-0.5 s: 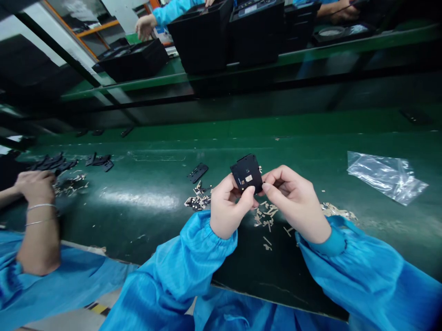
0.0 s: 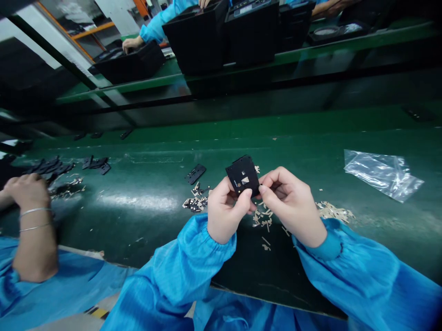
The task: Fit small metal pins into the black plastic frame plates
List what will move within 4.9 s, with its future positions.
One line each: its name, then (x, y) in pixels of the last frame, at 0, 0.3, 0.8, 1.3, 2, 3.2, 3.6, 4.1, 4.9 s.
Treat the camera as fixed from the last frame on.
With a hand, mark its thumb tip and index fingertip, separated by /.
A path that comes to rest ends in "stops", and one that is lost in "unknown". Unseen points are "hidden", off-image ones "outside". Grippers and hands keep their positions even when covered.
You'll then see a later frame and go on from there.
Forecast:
black plastic frame plate: (243, 177) (246, 174) hidden hidden hidden (250, 185) (245, 177) hidden hidden
left hand: (251, 189)/(247, 192) (245, 187)/(244, 188) (244, 187)/(245, 186) (244, 188)/(243, 190) (257, 195)/(259, 194) (256, 190)/(255, 196) (251, 188)/(249, 191) (250, 190)/(250, 196) (255, 196)/(257, 196)
right hand: (260, 189)/(266, 192) (263, 188)/(266, 194) (265, 195)/(269, 200) (260, 198)/(270, 200) (265, 190)/(269, 194) (265, 187)/(263, 195) (261, 189)/(264, 198) (269, 186)/(267, 204) (263, 205)/(274, 208)

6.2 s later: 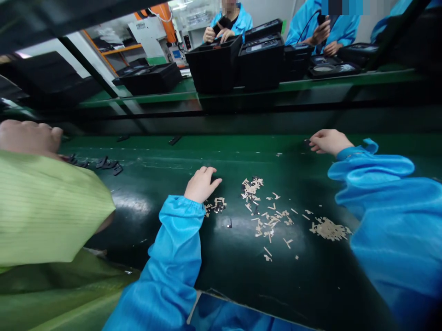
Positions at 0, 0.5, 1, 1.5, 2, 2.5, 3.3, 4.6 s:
black plastic frame plate: (308, 143) (315, 150) stops
small dark metal pin: (230, 223) (230, 223) (239, 211) (249, 198) (253, 196) (255, 195) stops
left hand: (220, 179)/(217, 173) (234, 205)/(238, 202) (237, 194)/(236, 195) (249, 197)/(247, 202) (251, 200)/(248, 200) (250, 199)/(251, 204) (248, 199)/(250, 204) (251, 203)/(252, 209)
right hand: (308, 138)/(306, 143) (255, 217)/(253, 217) (234, 222)/(229, 219) (251, 202)/(252, 208) (257, 195)/(260, 201) (259, 198)/(257, 201) stops

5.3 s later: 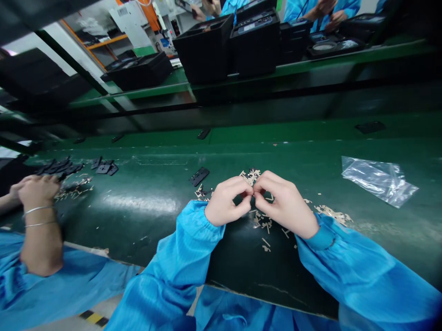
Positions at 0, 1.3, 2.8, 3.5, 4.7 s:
black plastic frame plate: (200, 177) (200, 177) (247, 201) stops
left hand: (249, 196)/(250, 202) (197, 173)/(194, 168) (254, 202)/(250, 206) stops

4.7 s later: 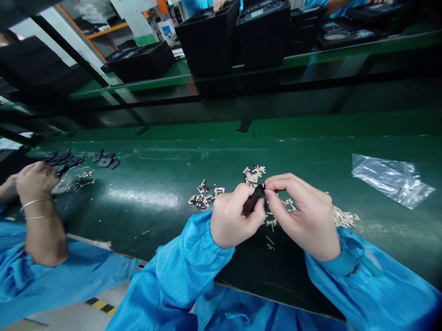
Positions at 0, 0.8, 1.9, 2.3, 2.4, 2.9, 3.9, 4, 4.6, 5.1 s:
black plastic frame plate: (253, 200) (253, 200) (259, 211) (259, 211) (258, 211) (256, 208) (258, 209) (258, 209) (259, 213) (259, 217)
small dark metal pin: (264, 187) (263, 186) (269, 193) (270, 188) (273, 188) (270, 191) (267, 192) (268, 192) (267, 202) (267, 209)
left hand: (259, 199)/(256, 203) (260, 199)/(257, 204) (262, 207)/(256, 211) (259, 205)/(253, 209) (261, 206)/(253, 210) (264, 208)/(258, 211) (266, 209)/(260, 212) (266, 209)/(259, 211) (259, 217)/(257, 211) (264, 220)/(257, 219)
right hand: (270, 191)/(268, 196) (271, 192)/(265, 193) (275, 197)/(278, 203) (278, 193)/(282, 199) (276, 195)/(281, 200) (275, 197)/(279, 205) (275, 197)/(278, 204) (275, 198)/(279, 205) (274, 201)/(277, 213) (272, 210)/(279, 221)

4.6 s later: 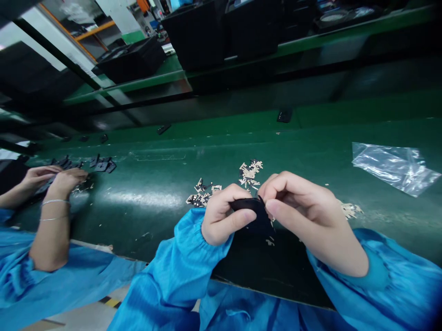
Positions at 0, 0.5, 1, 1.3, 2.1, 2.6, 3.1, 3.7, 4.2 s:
black plastic frame plate: (253, 211) (253, 215) (250, 218) (249, 218) (256, 222) (256, 220) (248, 198) (241, 194) (243, 194)
left hand: (253, 215)/(252, 209) (257, 219)/(252, 218) (254, 222)/(249, 224) (255, 224)/(250, 226) (243, 212)/(247, 224) (254, 215)/(254, 220) (246, 195)/(247, 178) (239, 183)/(243, 190) (240, 176)/(254, 187)
right hand: (268, 199)/(271, 211) (265, 208)/(273, 220) (261, 211)/(266, 224) (260, 215)/(266, 225) (264, 217)/(270, 227) (263, 206)/(269, 220) (261, 195)/(258, 201) (248, 207)/(249, 213) (248, 209)/(254, 217)

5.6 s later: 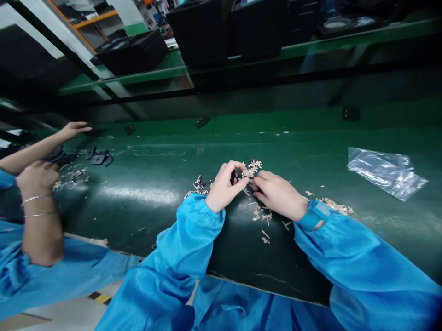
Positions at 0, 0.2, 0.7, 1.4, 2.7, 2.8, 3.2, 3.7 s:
black plastic frame plate: (234, 178) (240, 187) (239, 183) (239, 184) (240, 188) stops
left hand: (246, 179)/(245, 173) (248, 183)/(252, 177) (250, 180)/(252, 183) stops
right hand: (257, 191)/(256, 191) (258, 183)/(261, 186) (260, 178)/(264, 186) (255, 180)/(257, 183) (260, 179)/(257, 185) (260, 179)/(258, 185) (257, 181)/(255, 183) (257, 180)/(254, 182)

